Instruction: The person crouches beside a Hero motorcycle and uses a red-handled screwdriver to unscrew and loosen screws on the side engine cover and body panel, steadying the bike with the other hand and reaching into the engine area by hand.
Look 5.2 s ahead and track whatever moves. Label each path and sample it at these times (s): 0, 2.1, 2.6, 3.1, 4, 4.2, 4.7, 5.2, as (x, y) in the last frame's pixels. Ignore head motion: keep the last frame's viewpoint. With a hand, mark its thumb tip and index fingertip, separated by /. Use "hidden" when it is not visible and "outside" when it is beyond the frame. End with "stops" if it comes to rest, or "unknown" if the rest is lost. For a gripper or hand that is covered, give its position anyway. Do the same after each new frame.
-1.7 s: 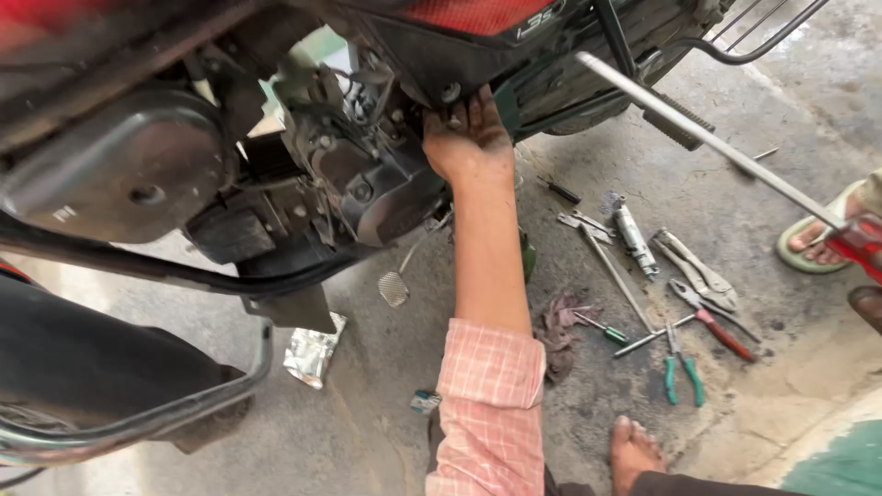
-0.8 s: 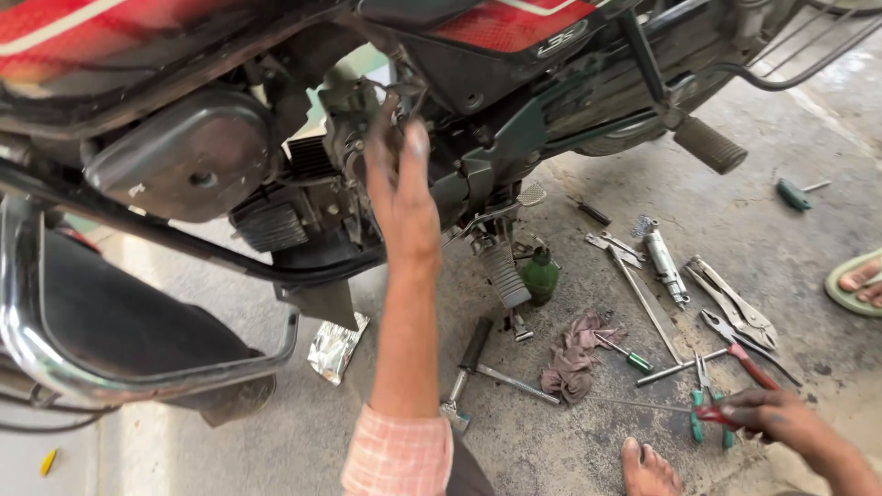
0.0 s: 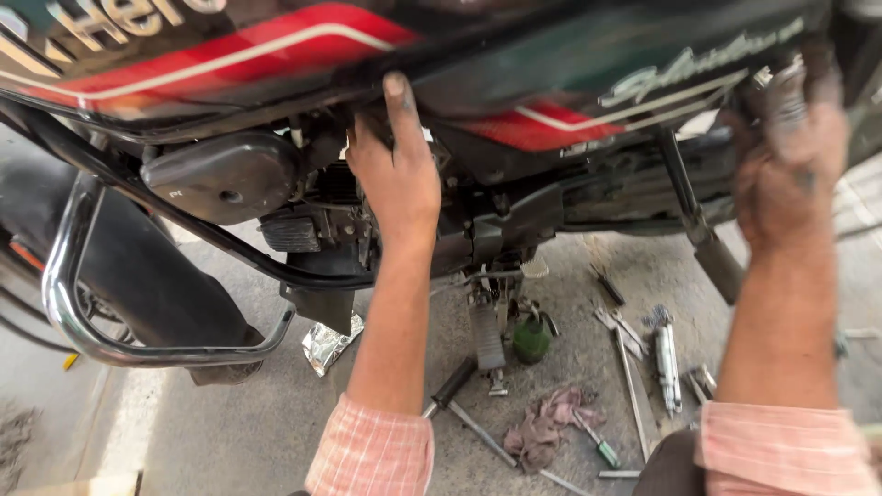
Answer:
black and red motorcycle side panel: (606, 96) hidden (575, 96) (597, 69) (630, 54) (633, 56) (637, 53) (698, 57)
left hand: (398, 86)/(374, 95) (410, 355)/(382, 335) (392, 153)/(373, 119) (388, 91)/(388, 77) (379, 80)/(367, 58) (379, 58)/(386, 62) (363, 55)/(381, 55) (440, 67)/(404, 53)

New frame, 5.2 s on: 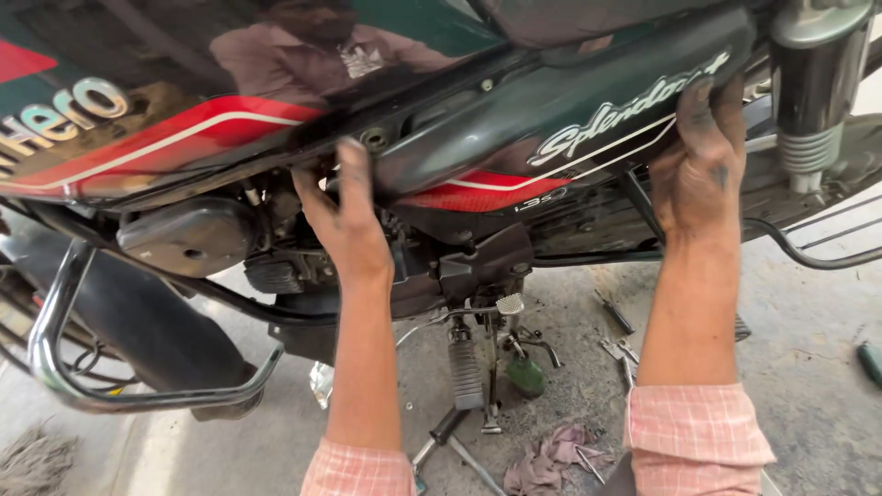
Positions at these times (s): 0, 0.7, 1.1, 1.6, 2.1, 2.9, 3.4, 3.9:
black and red motorcycle side panel: (558, 138) (565, 158) (631, 226) (590, 396) outside outside outside outside
left hand: (330, 153)/(314, 134) (378, 172)/(342, 160) (392, 288)/(372, 290) (438, 472)/(415, 459) outside (476, 495)/(521, 464) outside/(580, 470) (636, 494)/(641, 474)
right hand: (697, 86)/(709, 34) (782, 101)/(760, 41) (844, 195)/(773, 142) (821, 373)/(741, 321) outside/(822, 470) outside outside unknown

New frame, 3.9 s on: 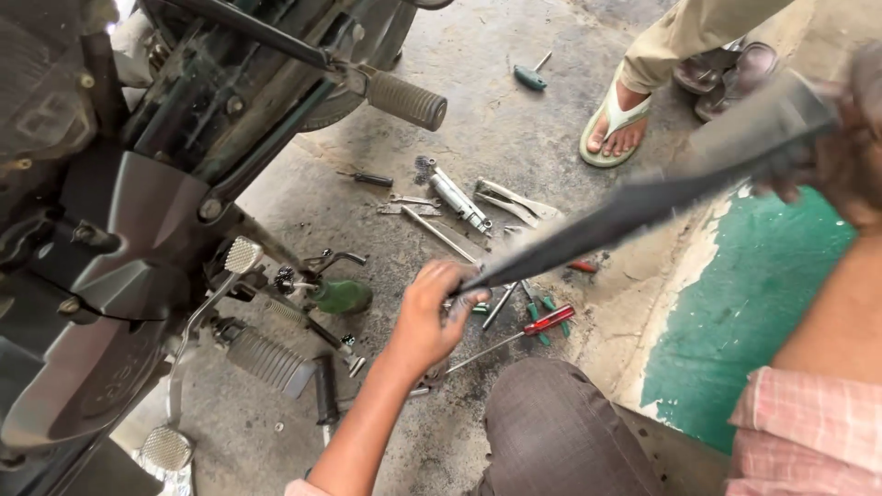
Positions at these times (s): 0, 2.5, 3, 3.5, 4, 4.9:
red-handled long screwdriver: (507, 340) (507, 340) (507, 340) (507, 340) (507, 340) (403, 332)
black and red motorcycle side panel: (661, 186) (486, 73) (469, 74) (412, 132) stops

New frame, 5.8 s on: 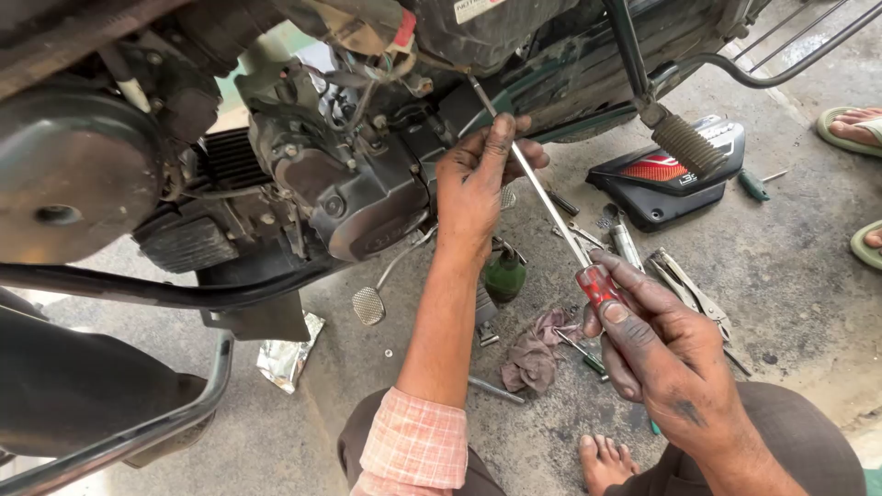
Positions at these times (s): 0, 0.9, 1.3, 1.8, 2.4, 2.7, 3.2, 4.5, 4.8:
red-handled long screwdriver: (569, 240) (580, 227) (587, 202) (606, 211) (607, 214) (612, 225) (607, 218) (604, 232) (601, 230)
left hand: (504, 123)/(526, 127) (525, 142)/(550, 155) (572, 175)/(585, 187) (590, 204)/(597, 211) (597, 213)/(623, 177) (597, 213)/(614, 184) (580, 205)/(596, 156) (583, 203)/(562, 149) (570, 200)/(567, 151)
right hand: (614, 314)/(597, 267) (619, 283)/(593, 259) (630, 282)/(638, 210) (657, 316)/(678, 274) (714, 325)/(697, 303) (678, 323)/(704, 280) (702, 320)/(682, 294) (637, 326)/(660, 289) (663, 331)/(657, 305)

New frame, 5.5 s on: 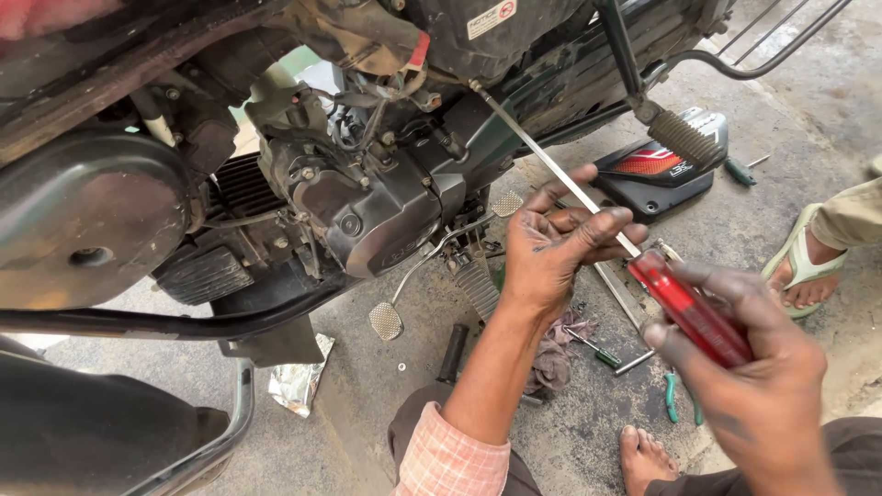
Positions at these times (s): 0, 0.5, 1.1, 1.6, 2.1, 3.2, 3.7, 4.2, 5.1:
red-handled long screwdriver: (616, 234) (611, 236) (605, 240) (604, 247) (616, 246) hidden hidden (787, 302) (665, 222)
left hand: (612, 219)/(595, 171) (600, 211)/(581, 155) (590, 211)/(573, 155) (597, 218)/(586, 231) (597, 219)/(609, 195) (557, 221)/(567, 227) (552, 312)/(552, 298) (611, 295)/(609, 299) (616, 148)/(623, 130)
right hand: (668, 317)/(688, 281) (687, 332)/(670, 293) (684, 310)/(647, 302) (639, 343)/(644, 284) (646, 339)/(649, 282) unknown

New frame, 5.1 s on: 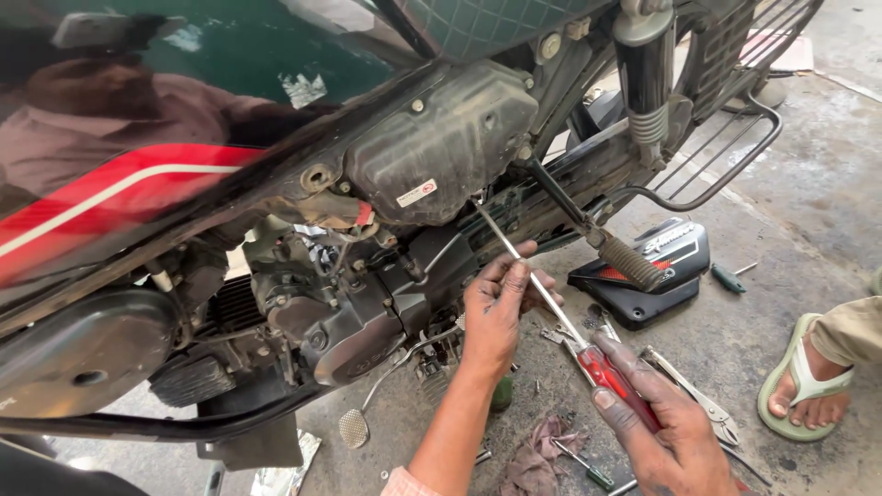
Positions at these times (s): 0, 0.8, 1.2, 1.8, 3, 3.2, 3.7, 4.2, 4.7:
left hand: (521, 265)/(535, 247) (523, 265)/(534, 248) (522, 265)/(535, 253) (536, 282)/(563, 292) (551, 299)/(568, 298) (559, 306)/(574, 308) (555, 310)/(567, 308) (543, 301)/(553, 297) (543, 297)/(553, 292)
right hand: (604, 400)/(604, 346) (608, 401)/(606, 354) (615, 365)/(579, 358) (630, 375)/(594, 369) (644, 408)/(625, 375) (619, 411)/(633, 371) (608, 396)/(613, 347) (603, 384)/(600, 351) (605, 389)/(610, 336)

